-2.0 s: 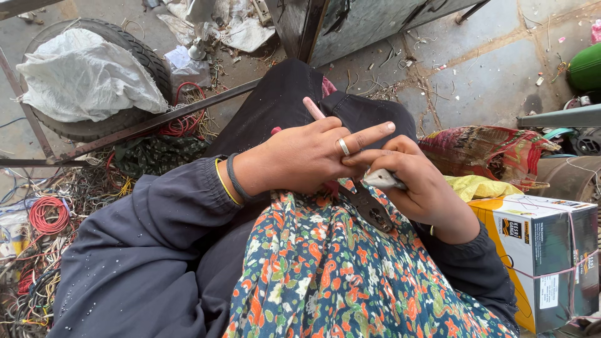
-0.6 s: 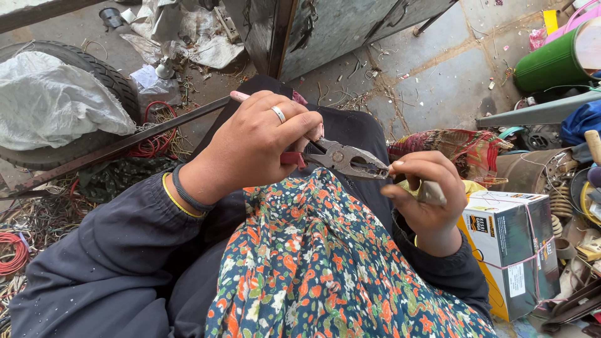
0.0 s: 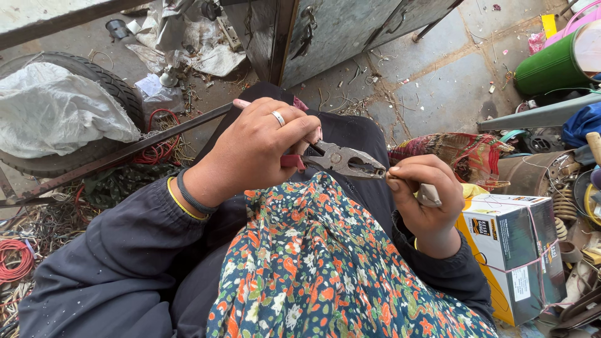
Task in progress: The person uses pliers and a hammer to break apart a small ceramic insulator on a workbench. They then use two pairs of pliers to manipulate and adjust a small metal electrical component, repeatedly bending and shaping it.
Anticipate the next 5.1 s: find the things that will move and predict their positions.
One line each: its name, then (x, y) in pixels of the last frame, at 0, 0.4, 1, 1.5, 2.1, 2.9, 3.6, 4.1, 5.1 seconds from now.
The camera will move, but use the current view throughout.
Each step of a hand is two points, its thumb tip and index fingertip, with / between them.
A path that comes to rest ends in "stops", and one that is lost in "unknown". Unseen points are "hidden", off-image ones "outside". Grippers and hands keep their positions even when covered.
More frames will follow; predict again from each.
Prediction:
red-handled combination pliers: (331, 157) (309, 151) (273, 138) (321, 139) (326, 97) (354, 144) (361, 148) (361, 147) (285, 90)
silver long-nose pliers: (427, 194) (433, 189) (500, 198) (527, 211) (435, 131) (420, 145) (445, 143) (445, 146) (322, 163)
small metal electrical component: (383, 173) (340, 160) (292, 146) (309, 110) (336, 49) (392, 111) (405, 117) (403, 121) (298, 42)
left hand: (295, 161)/(315, 128) (289, 153)/(308, 126) (271, 144)/(281, 125) (319, 150)/(322, 128) (345, 136)/(348, 120) (353, 181)/(367, 156) (358, 183)/(379, 128) (358, 180)/(377, 123) (310, 108)/(306, 76)
right hand: (389, 176)/(399, 168) (416, 175)/(431, 158) (495, 205)/(500, 195) (498, 216)/(501, 204) (422, 172)/(415, 120) (398, 126)/(409, 115) (409, 130)/(428, 118) (400, 139)/(419, 122) (297, 159)/(303, 149)

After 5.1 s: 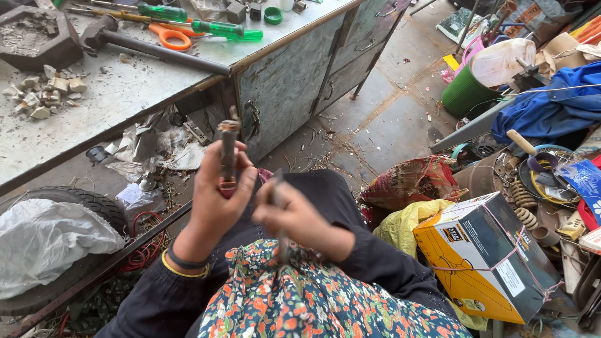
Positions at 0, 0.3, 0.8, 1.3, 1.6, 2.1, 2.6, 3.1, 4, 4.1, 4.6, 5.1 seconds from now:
red-handled combination pliers: (228, 161) (198, 166) (260, 164) (268, 163) (269, 156) (277, 163) (297, 179) (296, 181) (298, 182) (294, 179) (263, 157) (278, 162)
silver long-nose pliers: (280, 211) (242, 245) (313, 210) (331, 184) (326, 181) (345, 189) (366, 174) (365, 180) (359, 181) (359, 178) (323, 186) (321, 184)
small metal electrical component: (228, 126) (195, 142) (297, 158) (307, 156) (309, 146) (316, 153) (335, 176) (336, 178) (336, 176) (332, 171) (298, 136) (312, 150)
left hand: (253, 170)/(241, 147) (223, 154)/(201, 136) (238, 165)/(236, 140) (246, 170)/(246, 143) (247, 173)/(248, 141) (254, 178)/(257, 147) (273, 193)/(280, 159) (274, 196)/(285, 157) (278, 198)/(284, 150) (277, 195)/(278, 145) (258, 175)/(253, 147) (265, 179)/(260, 149)
right hand: (257, 213)/(262, 204) (254, 266)/(231, 244) (306, 217)/(293, 203) (320, 204)/(328, 154) (334, 204)/(320, 152) (327, 194)/(332, 157) (348, 175)/(347, 166) (343, 179)/(347, 170) (340, 178)/(344, 170) (342, 180)/(351, 160) (315, 203)/(329, 172) (314, 213)/(319, 176)

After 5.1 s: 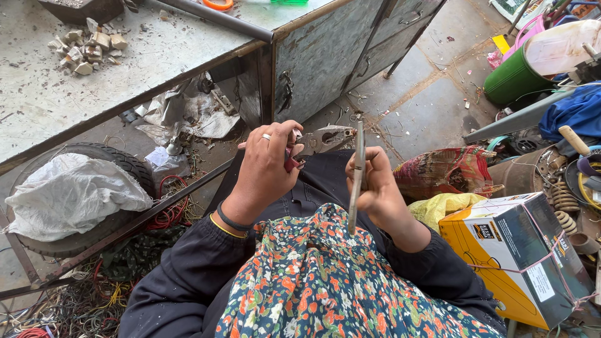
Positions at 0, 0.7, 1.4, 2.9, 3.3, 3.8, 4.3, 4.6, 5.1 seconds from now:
red-handled combination pliers: (315, 142) (312, 146) (300, 139) (337, 188) (338, 180) (333, 183) (334, 189) (336, 176) (327, 161)
silver long-nose pliers: (359, 169) (357, 169) (349, 187) (389, 193) (387, 192) (378, 205) (385, 208) (383, 200) (380, 202)
small metal electrical component: (352, 132) (349, 136) (323, 113) (371, 170) (370, 169) (365, 189) (366, 194) (378, 171) (359, 144)
left hand: (298, 157)/(299, 126) (299, 166)/(305, 134) (309, 153)/(300, 126) (333, 213)/(337, 190) (338, 194)/(338, 170) (312, 187)/(332, 159) (313, 194)/(337, 171) (325, 188)/(338, 163) (326, 175)/(326, 148)
right hand: (348, 199)/(356, 160) (367, 185)/(346, 184) (347, 211)/(330, 183) (378, 234)/(379, 180) (376, 218)/(375, 188) (368, 216)/(377, 217) (385, 218)/(394, 216) (383, 230)/(381, 193) (377, 220)/(374, 198)

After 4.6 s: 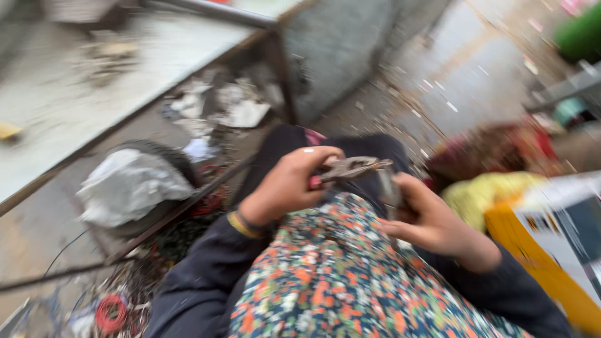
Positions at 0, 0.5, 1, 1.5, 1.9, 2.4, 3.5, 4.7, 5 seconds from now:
red-handled combination pliers: (338, 170) (327, 155) (309, 141) (323, 152) (329, 157) (332, 166) (339, 180) (332, 160) (338, 164)
silver long-nose pliers: (391, 195) (389, 197) (336, 220) (386, 203) (382, 198) (381, 192) (390, 198) (531, 174) (501, 189)
small metal electrical component: (384, 164) (361, 135) (350, 119) (370, 140) (375, 150) (375, 166) (376, 182) (366, 137) (377, 147)
left hand: (327, 183)/(339, 157) (327, 169)/(324, 141) (307, 155)/(304, 126) (306, 161)/(311, 133) (307, 163)/(316, 136) (309, 169)/(323, 142) (311, 186)/(331, 159) (333, 179)/(335, 151) (333, 182)/(335, 150)
right hand: (390, 228)/(389, 187) (385, 217)/(383, 192) (344, 229)/(337, 224) (385, 215)/(376, 210) (373, 222)/(383, 202) (379, 215)/(383, 195) (380, 224)/(396, 218) (470, 215)/(499, 185) (414, 173)/(423, 159)

